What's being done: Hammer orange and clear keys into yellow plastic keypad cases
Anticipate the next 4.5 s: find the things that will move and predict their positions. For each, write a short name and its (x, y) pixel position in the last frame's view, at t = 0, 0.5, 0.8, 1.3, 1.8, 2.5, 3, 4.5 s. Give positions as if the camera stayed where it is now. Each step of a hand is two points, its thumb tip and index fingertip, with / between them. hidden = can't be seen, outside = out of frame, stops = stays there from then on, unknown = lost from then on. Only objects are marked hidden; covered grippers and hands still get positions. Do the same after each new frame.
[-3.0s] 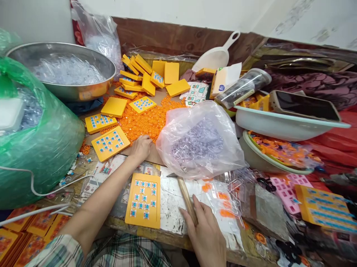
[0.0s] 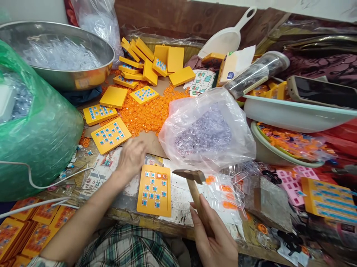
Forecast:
wooden-handled hammer: (195, 193) (195, 195) (185, 195) (171, 188) (191, 196) (177, 193) (189, 189) (200, 200)
right hand: (193, 212)/(200, 195) (193, 215)/(199, 199) (186, 213)/(190, 196) (180, 209)/(175, 190) (191, 214)/(196, 197) (180, 212)/(181, 195) (186, 206)/(192, 189) (199, 219)/(208, 204)

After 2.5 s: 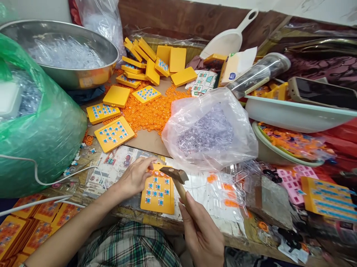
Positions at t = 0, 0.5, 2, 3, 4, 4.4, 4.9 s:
wooden-handled hammer: (181, 191) (193, 187) (203, 197) (174, 201) (193, 205) (186, 210) (173, 209)
left hand: (148, 171)/(157, 161) (149, 143)/(153, 141) (153, 130)/(158, 131) (156, 186)/(163, 174) (158, 139)/(160, 139) (148, 181)/(153, 173) (150, 194)/(156, 183)
right hand: (183, 209)/(185, 192) (189, 204)/(196, 187) (201, 216)/(211, 202) (188, 229)/(183, 207) (192, 224)/(198, 207) (187, 234)/(192, 216) (182, 236)/(180, 216)

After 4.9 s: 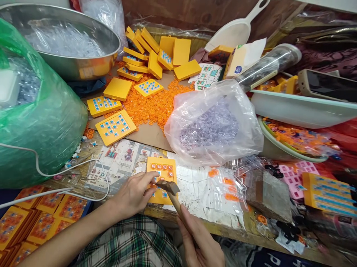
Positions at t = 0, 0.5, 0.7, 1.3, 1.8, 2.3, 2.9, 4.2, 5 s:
wooden-handled hammer: (175, 202) (170, 200) (174, 202) (190, 194) (197, 202) (176, 204) (184, 190) (192, 205) (202, 194)
left hand: (152, 187)/(158, 177) (151, 186)/(156, 174) (150, 187)/(157, 175) (152, 126)/(155, 127) (158, 147)/(161, 144) (159, 191)/(162, 181) (155, 125)/(157, 125) (161, 189)/(169, 180) (158, 145)/(162, 142)
right hand: (184, 227)/(183, 208) (185, 227)/(178, 206) (189, 229)/(181, 207) (186, 212)/(193, 196) (193, 222)/(199, 205) (190, 230)/(186, 210) (183, 204)/(186, 187) (195, 229)/(200, 211) (195, 211)/(203, 196)

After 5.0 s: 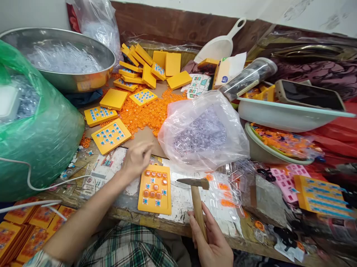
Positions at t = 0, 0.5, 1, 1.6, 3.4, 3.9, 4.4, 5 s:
wooden-handled hammer: (197, 201) (196, 200) (193, 199) (182, 215) hidden (183, 190) (182, 189) (165, 197)
left hand: (152, 152)/(156, 149) (154, 137)/(157, 137) (157, 146)/(161, 147) (145, 197)/(152, 186) (46, 103)/(46, 106) (123, 172)/(133, 164) (132, 186)/(137, 180) (146, 183)/(152, 184)
right hand: (191, 219)/(198, 204) (190, 217)/(195, 203) (190, 216)/(194, 202) (186, 238)/(189, 218) unknown

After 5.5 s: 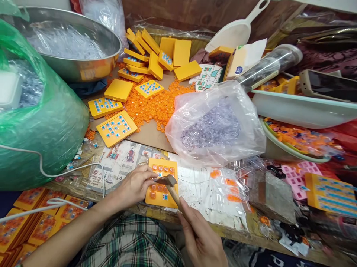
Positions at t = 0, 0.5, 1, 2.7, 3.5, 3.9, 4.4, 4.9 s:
yellow keypad case: (162, 182) (162, 183) (160, 178) (145, 188) (142, 182) (143, 185) (144, 181) (144, 200)
wooden-handled hammer: (173, 194) (172, 193) (181, 188) (191, 188) stops
left hand: (153, 179)/(159, 179) (151, 178)/(159, 180) (151, 169)/(145, 156) (137, 180)/(139, 168) (144, 181)/(135, 169) (154, 187)/(134, 176) (154, 180)/(138, 168) (144, 187)/(144, 179)
right hand: (183, 217)/(181, 196) (184, 219)/(179, 198) (179, 200)/(180, 183) (181, 141)/(184, 139) (163, 189)/(166, 181) (160, 191)/(161, 184) (164, 176)/(167, 165) (136, 147)/(132, 146)

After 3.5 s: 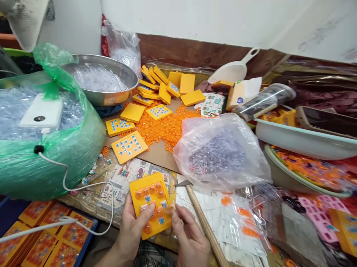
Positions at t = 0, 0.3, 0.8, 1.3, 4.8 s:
yellow keypad case: (152, 204) (152, 208) (153, 204) (153, 225) hidden
left hand: (155, 203)/(144, 189) (163, 210)/(143, 197) (163, 203)/(147, 188) (154, 209)/(153, 201) unknown
right hand: (172, 214)/(174, 205) (169, 216)/(170, 209) (173, 199)/(175, 188) (145, 167)/(142, 165) (142, 111)/(128, 106)

